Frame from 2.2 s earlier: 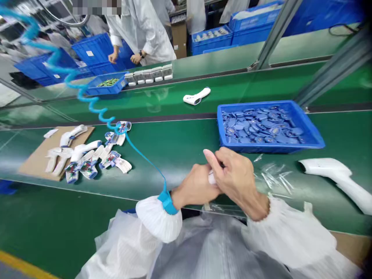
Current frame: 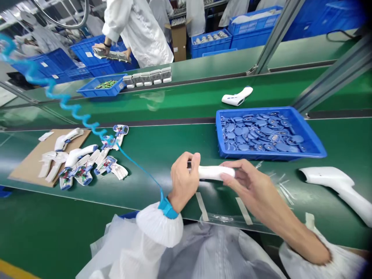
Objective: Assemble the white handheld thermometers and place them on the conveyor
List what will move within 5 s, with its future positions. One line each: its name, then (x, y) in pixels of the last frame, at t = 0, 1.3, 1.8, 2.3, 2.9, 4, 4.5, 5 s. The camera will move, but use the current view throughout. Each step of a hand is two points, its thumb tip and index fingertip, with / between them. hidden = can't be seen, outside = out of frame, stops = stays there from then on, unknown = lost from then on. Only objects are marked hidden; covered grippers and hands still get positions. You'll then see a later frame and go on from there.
white handheld thermometer: (208, 172) hidden (143, 105) stops
thermometer inner assembly with display: (120, 133) hidden (142, 124) (225, 184) (240, 185) (232, 175) (235, 176) (226, 173)
white thermometer outer shell: (337, 183) (337, 183) (337, 183) (337, 183) (337, 183) (337, 183) (295, 185) (250, 188)
right hand: (219, 173)/(218, 170) (156, 156)/(157, 150) (155, 149)/(157, 151) (242, 197)/(227, 185) (249, 182)/(236, 180) unknown

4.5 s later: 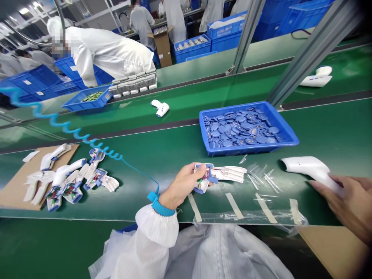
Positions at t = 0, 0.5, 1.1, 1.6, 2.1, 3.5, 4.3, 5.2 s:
thermometer inner assembly with display: (216, 174) (207, 172) (219, 173) hidden hidden hidden hidden hidden
white thermometer outer shell: (278, 177) (233, 184) (219, 186) (198, 186) (187, 181) (178, 154) (201, 161) (186, 175)
left hand: (211, 163)/(211, 172) (220, 170)/(217, 171) (222, 189)/(214, 173) (216, 190)/(211, 181) (204, 186)/(201, 177) (188, 161)/(183, 156) (205, 165)/(203, 163) (181, 149)/(176, 165)

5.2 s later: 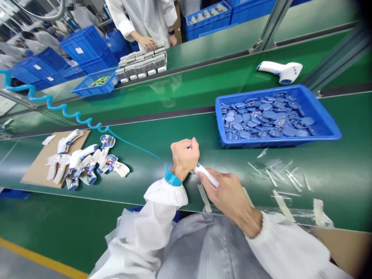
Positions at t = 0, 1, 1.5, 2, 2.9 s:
white thermometer outer shell: (201, 169) (187, 182) (173, 120) (182, 81) (189, 109)
small blue plastic cover: hidden (216, 185) (165, 105) hidden hidden
bunch of clear plastic strips: (283, 174) (283, 174) (300, 178) (314, 182) (251, 208)
left hand: (193, 140)/(187, 157) (184, 159)/(176, 167) (178, 115)/(177, 118) (171, 77)/(168, 82) (251, 214)/(247, 202)
right hand: (201, 175)/(202, 182) (256, 185)/(249, 177) unknown

